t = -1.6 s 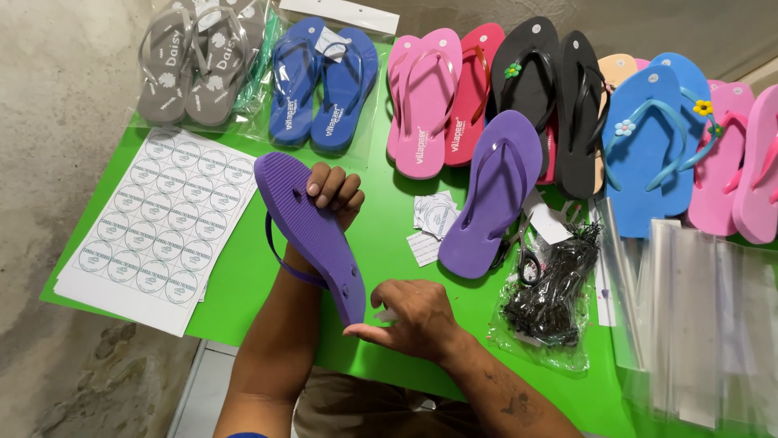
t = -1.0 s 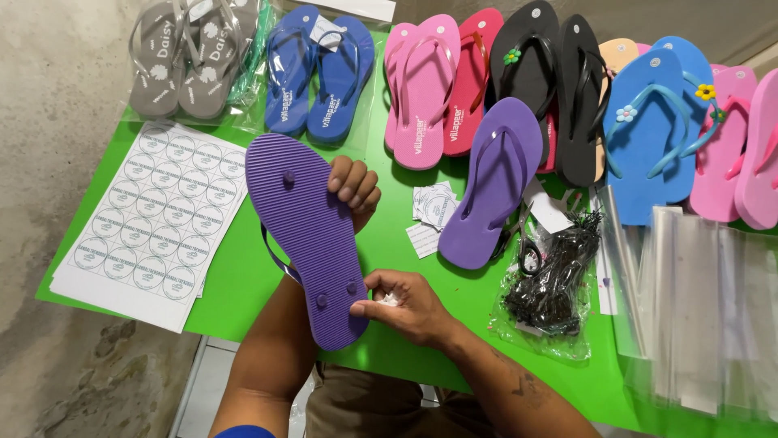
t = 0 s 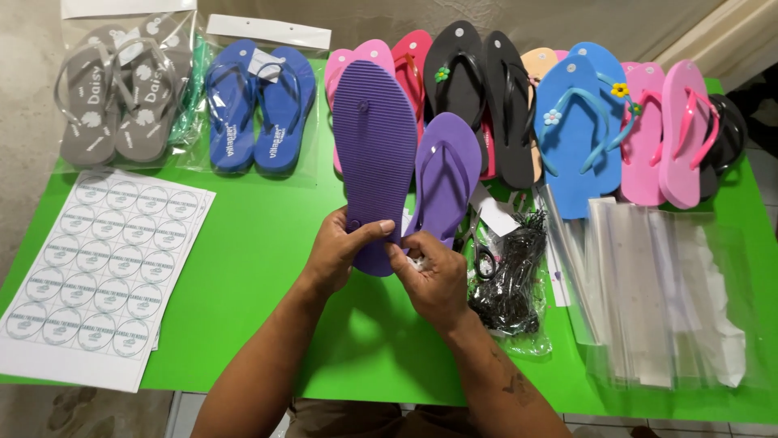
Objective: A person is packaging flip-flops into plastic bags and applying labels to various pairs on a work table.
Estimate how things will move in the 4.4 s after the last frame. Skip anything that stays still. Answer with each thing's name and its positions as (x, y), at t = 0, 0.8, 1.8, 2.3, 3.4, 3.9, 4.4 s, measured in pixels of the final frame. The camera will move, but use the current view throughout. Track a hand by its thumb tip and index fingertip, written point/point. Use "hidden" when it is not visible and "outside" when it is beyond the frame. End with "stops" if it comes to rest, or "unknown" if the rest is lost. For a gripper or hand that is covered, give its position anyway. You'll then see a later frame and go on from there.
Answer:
purple flip-flop: (374, 164) (321, 150) (320, 156) (323, 154) (316, 144) (319, 143) (336, 151)
black-handled scissors: (483, 253) (483, 253) (479, 249) (479, 250) (472, 239) (421, 255) (408, 255)
crumpled white tissue: (417, 259) (544, 252) (546, 302) stops
left hand: (392, 222)/(385, 217) (357, 197)/(340, 189) (355, 196)/(340, 191) (363, 201)/(344, 196) (361, 204)/(343, 200) (364, 204)/(344, 199) (367, 208)/(348, 198)
right hand: (390, 246)/(397, 253) (520, 260)/(563, 221) (473, 261)/(488, 266) (477, 265)/(490, 270) (482, 247)/(480, 238) (425, 282)/(417, 250) (404, 277)/(421, 273)

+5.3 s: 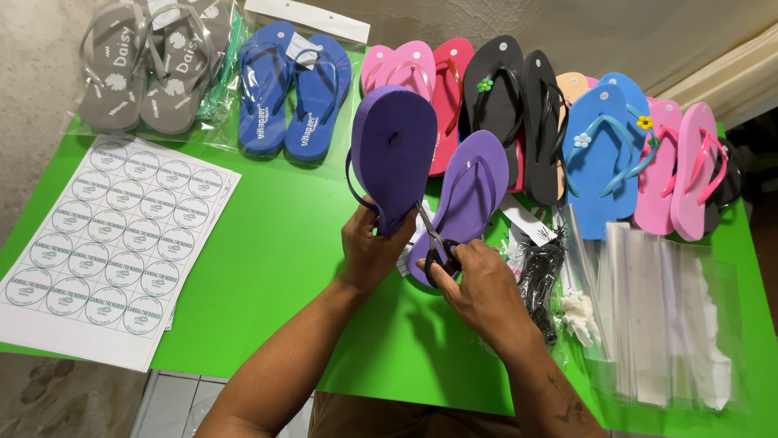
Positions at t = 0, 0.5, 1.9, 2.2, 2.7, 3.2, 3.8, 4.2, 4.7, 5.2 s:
purple flip-flop: (394, 156) (398, 158) (435, 223) (402, 239) (390, 249) (384, 252) (388, 248) (398, 240) (412, 222) (409, 232)
black-handled scissors: (436, 245) (438, 245) (516, 213) (475, 231) (568, 260) (504, 254) stops
left hand: (409, 212)/(394, 210) (410, 214)/(394, 213) (405, 205)/(388, 181) (391, 177)/(388, 183) (389, 182)/(383, 190) (376, 186)/(384, 191) (365, 180)/(381, 181) (332, 176)/(366, 179) (355, 176)/(370, 174) (380, 178)/(382, 196)
right hand: (430, 264)/(452, 271) (432, 269)/(454, 276) (472, 213)/(509, 207) (447, 228)/(468, 223) (546, 258)/(554, 281) (504, 267)/(523, 270) (462, 284)/(476, 246) (408, 317)/(426, 245) (465, 281)/(428, 251) (445, 291)/(417, 269)

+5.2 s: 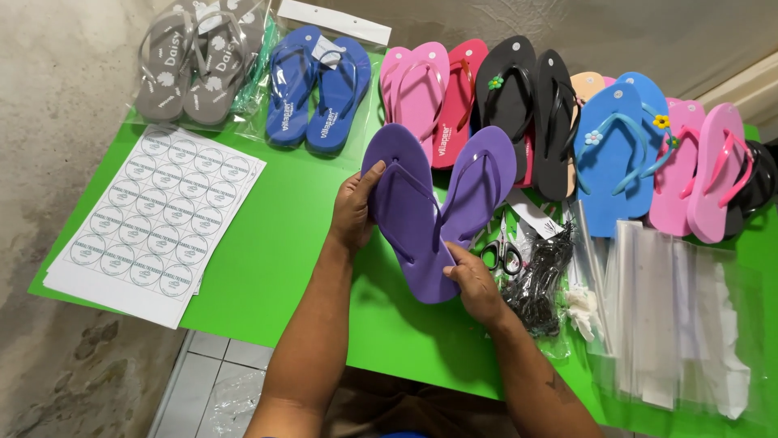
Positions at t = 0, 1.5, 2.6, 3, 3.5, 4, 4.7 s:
purple flip-flop: (410, 213) (411, 291) (440, 260) (418, 291) (440, 329) (364, 241) (352, 233)
left hand: (385, 161)/(387, 179) (430, 264)/(423, 238) (442, 270)/(452, 252) (450, 280)/(443, 238) (424, 281)/(437, 270) (392, 209)/(357, 183) (473, 202)/(452, 170)
right hand: (441, 269)/(417, 248) (449, 256)/(449, 244) (444, 268)/(446, 254) (446, 256)/(445, 232) (481, 263)/(462, 243) (520, 238)/(488, 211) (562, 228)/(536, 216)

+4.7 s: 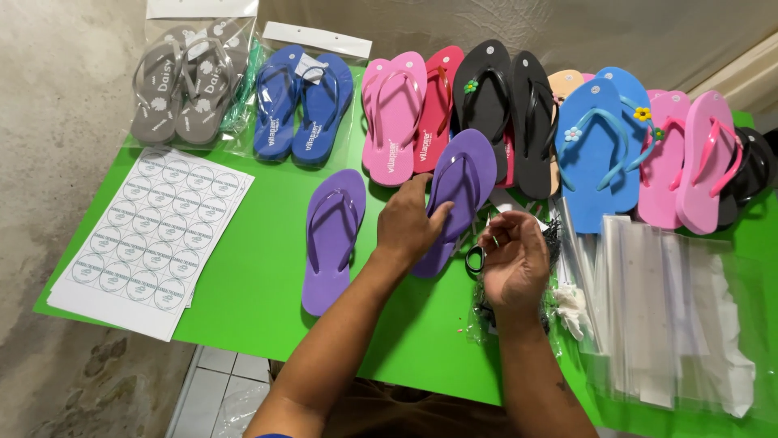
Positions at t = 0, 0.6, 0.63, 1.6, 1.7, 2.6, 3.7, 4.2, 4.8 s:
purple flip-flop: (457, 198) (452, 219) (451, 219) (427, 216) (430, 218) (436, 222) (455, 275) (437, 276) (437, 287)
left hand: (451, 206)/(429, 175) (418, 202)/(433, 196) (420, 197)/(439, 192) (402, 203)/(445, 195) (405, 199)/(450, 191) (401, 190)/(457, 194) (459, 243)/(470, 257) (441, 223)/(461, 210) (466, 240)/(456, 241)
right hand: (535, 226)/(510, 216) (486, 220)/(484, 222) (484, 221)/(482, 223) (430, 250)/(433, 241) (430, 251)/(430, 244) (507, 234)/(491, 236) (507, 236)/(496, 214) (475, 232)/(473, 219) (454, 232)/(456, 222)

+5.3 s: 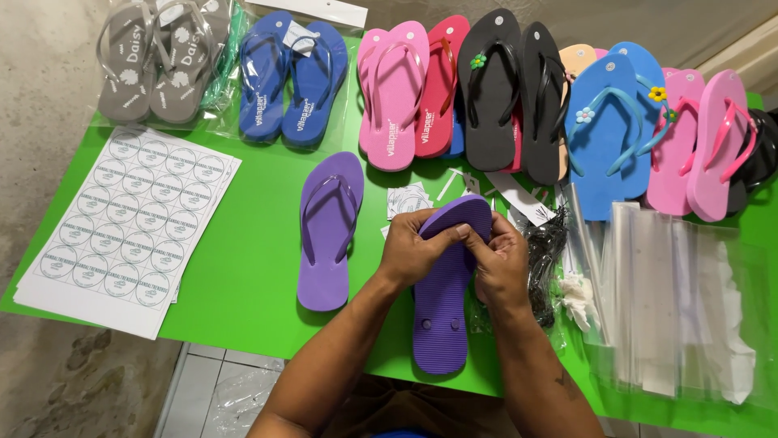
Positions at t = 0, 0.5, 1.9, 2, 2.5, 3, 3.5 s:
purple flip-flop: (447, 283) (472, 249) (467, 198) (464, 197) (461, 194) (488, 189) (475, 208)
left hand: (467, 229)/(462, 231) (448, 198)/(481, 214) (441, 200)/(441, 191) (438, 200)/(439, 191) (438, 197)/(436, 189) (442, 202)/(443, 188) (332, 226)/(303, 202)
right hand: (459, 220)/(463, 212) (517, 201)/(515, 196) (540, 219)/(494, 201) (538, 219)/(492, 202) (528, 217)/(492, 199) (508, 210)/(516, 196) (499, 217)/(503, 207)

